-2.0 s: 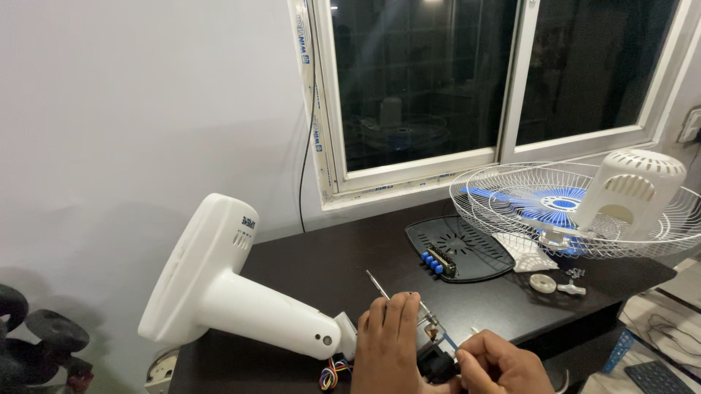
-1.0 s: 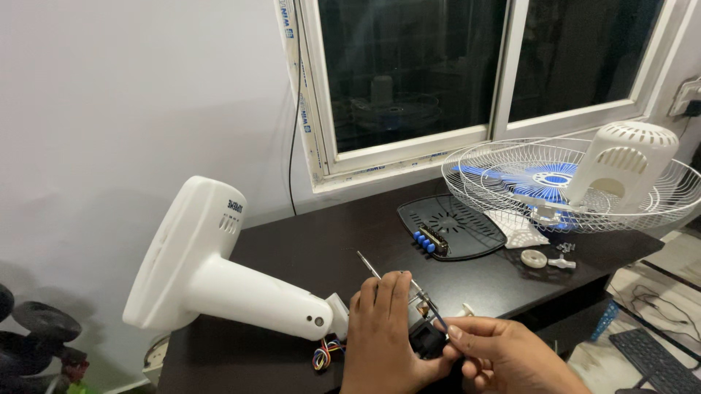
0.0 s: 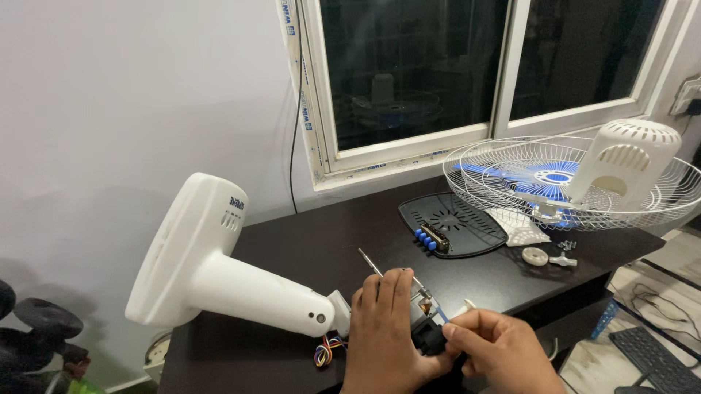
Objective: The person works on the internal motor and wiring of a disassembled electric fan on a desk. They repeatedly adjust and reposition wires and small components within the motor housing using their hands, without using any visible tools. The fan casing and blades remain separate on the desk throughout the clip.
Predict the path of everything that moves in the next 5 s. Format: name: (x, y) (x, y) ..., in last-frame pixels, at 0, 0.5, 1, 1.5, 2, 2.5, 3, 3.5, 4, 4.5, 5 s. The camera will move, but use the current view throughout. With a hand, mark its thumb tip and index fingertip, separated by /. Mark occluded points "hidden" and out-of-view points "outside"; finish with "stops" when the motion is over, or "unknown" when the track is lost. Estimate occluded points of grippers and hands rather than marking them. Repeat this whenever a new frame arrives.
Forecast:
right hand: (447, 325)/(448, 338) (445, 330)/(441, 309) (442, 318)/(440, 309) (440, 325)/(439, 307) (447, 323)/(447, 307) (445, 322)/(448, 309) (444, 320)/(449, 310) (459, 329)/(447, 306) (450, 304)/(452, 307) (445, 304)/(450, 311) (444, 303)/(437, 310)

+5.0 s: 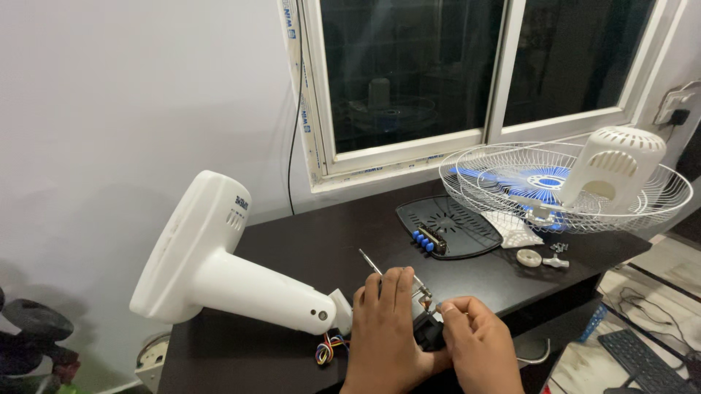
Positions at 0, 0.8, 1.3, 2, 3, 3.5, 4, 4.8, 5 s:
left hand: (459, 348)/(405, 270) (442, 345)/(405, 270) (450, 342)/(404, 272) (446, 344)/(403, 273) (443, 347)/(400, 272) (439, 346)/(401, 272) (447, 343)/(402, 271) (453, 345)/(401, 270) (455, 345)/(400, 272)
right hand: (444, 305)/(436, 312) (444, 306)/(448, 299) (444, 309)/(440, 290) (443, 306)/(440, 288) (446, 303)/(448, 293) stops

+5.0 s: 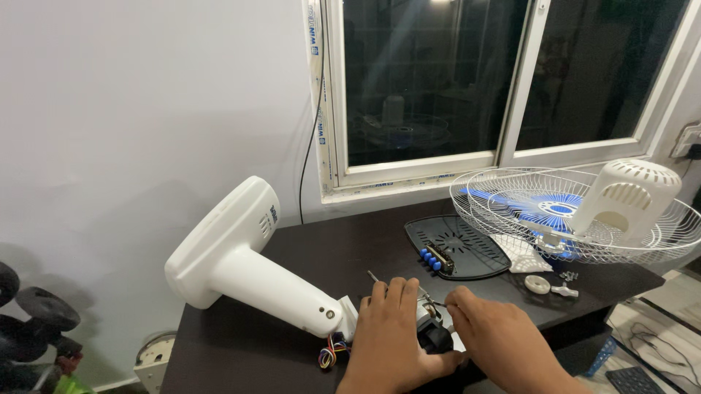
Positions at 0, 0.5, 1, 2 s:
right hand: (453, 314)/(455, 304) (449, 320)/(454, 309) (449, 321)/(452, 309) (464, 337)/(455, 317)

